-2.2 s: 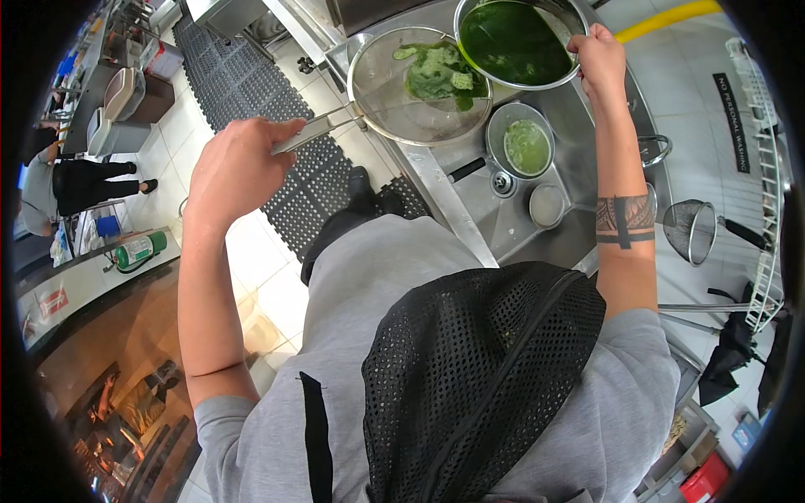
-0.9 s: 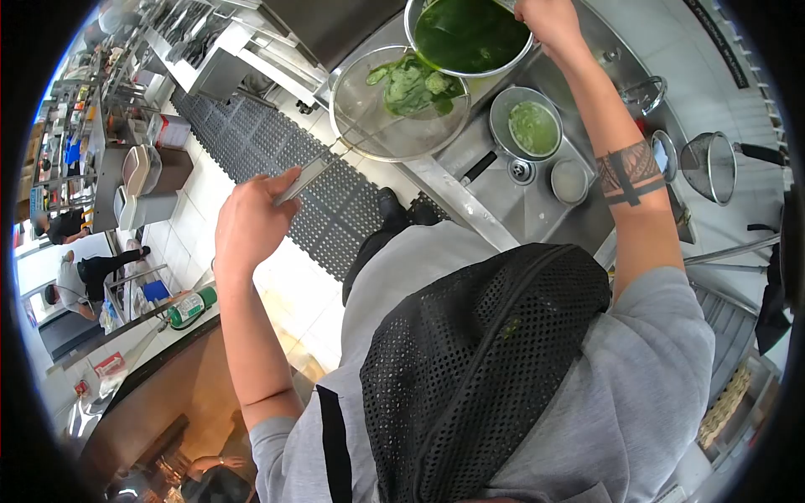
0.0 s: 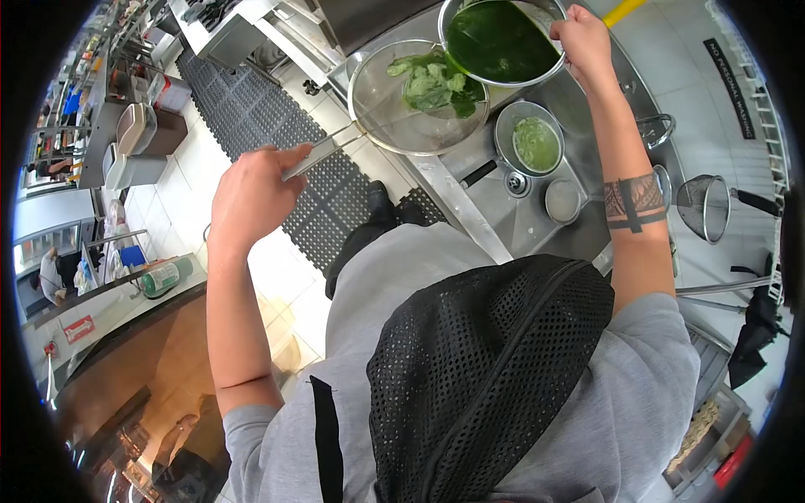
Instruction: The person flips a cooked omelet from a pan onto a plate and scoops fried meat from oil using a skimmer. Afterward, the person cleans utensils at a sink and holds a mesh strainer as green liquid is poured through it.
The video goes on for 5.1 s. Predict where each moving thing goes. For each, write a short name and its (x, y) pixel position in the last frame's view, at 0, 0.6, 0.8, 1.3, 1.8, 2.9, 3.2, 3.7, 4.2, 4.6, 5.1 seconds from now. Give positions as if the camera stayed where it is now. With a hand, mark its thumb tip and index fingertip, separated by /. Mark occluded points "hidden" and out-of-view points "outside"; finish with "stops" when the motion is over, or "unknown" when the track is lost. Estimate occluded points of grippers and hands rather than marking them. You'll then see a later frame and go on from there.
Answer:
large long-handled mesh strainer: (418, 98) (420, 98) (423, 94) (427, 92) (430, 92) (437, 66) (432, 61) stops
steel pot of green liquid: (503, 38) (515, 32) (523, 42) (504, 57) (502, 47) stops
steel saucepan: hidden hidden hidden hidden hidden hidden hidden (713, 76) (656, 95) (490, 144) (463, 104)
left hand: (300, 184)/(305, 149) (296, 181)/(306, 148) (299, 183)/(306, 147) (298, 182)/(305, 144) (299, 182)/(309, 145) (293, 159)/(301, 119) (290, 146)/(298, 110) (295, 139)/(299, 106) (297, 132)/(305, 101) (302, 133)/(309, 100) (303, 136)/(309, 105)
right hand: (559, 29)/(566, 28) (558, 43)/(568, 43) (558, 55)/(564, 53) (530, 75)/(533, 72) (526, 89)/(524, 96) (481, 139)/(488, 136) unknown

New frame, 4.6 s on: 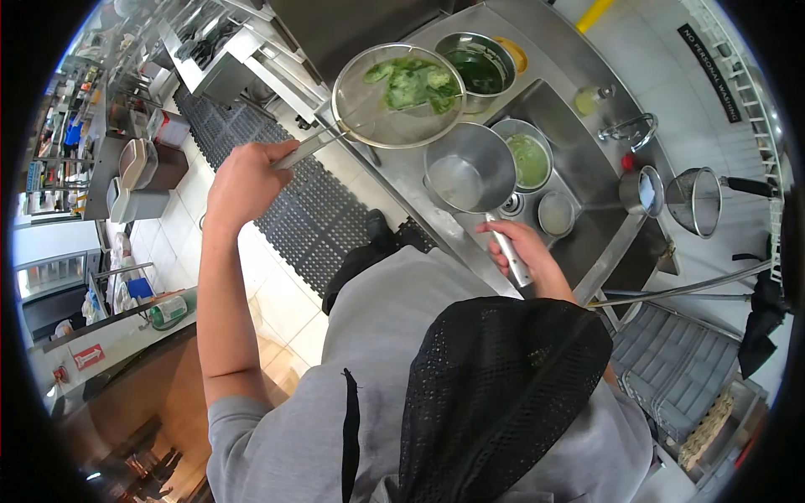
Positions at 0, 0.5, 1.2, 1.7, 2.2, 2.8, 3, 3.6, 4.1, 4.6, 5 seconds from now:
large long-handled mesh strainer: (399, 96) (396, 95) (412, 125) (405, 120) (412, 120) (403, 127) stops
steel pot of green liquid: (477, 69) (477, 69) (477, 69) (486, 73) (517, 70) (510, 74) (507, 75) (489, 69) (483, 65) (481, 61) (474, 56)
steel saucepan: (469, 170) (440, 133) (428, 148) stops
left hand: (287, 178)/(292, 145) (289, 180)/(292, 150) (312, 207)/(317, 177) (314, 204)/(319, 175) (330, 208)/(334, 179) (329, 215)/(330, 186) (328, 213)/(329, 184) (307, 221)/(323, 184) (298, 216)/(317, 180) (299, 207)/(318, 171) (298, 201)/(315, 167)
right hand: (496, 225)/(484, 230) (448, 174)/(438, 182) (497, 98)/(494, 106) (514, 88)/(516, 87) (553, 88)/(557, 86) (551, 92)/(556, 90) (548, 90)/(556, 89) (537, 71)/(548, 70) (532, 62)/(542, 62) (530, 55)/(542, 56) (525, 49)/(537, 48)

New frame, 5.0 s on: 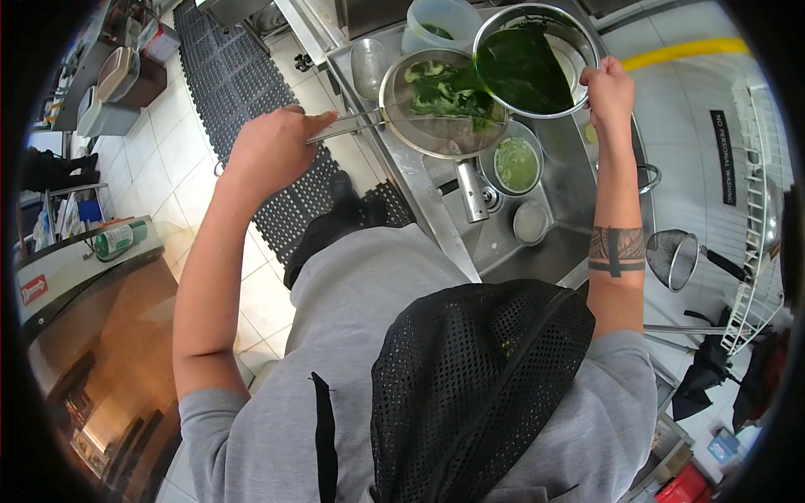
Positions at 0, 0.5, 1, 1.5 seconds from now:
left hand: (301, 149)/(331, 114) (300, 149)/(321, 111) (305, 151)/(320, 109) (358, 228)/(376, 187)

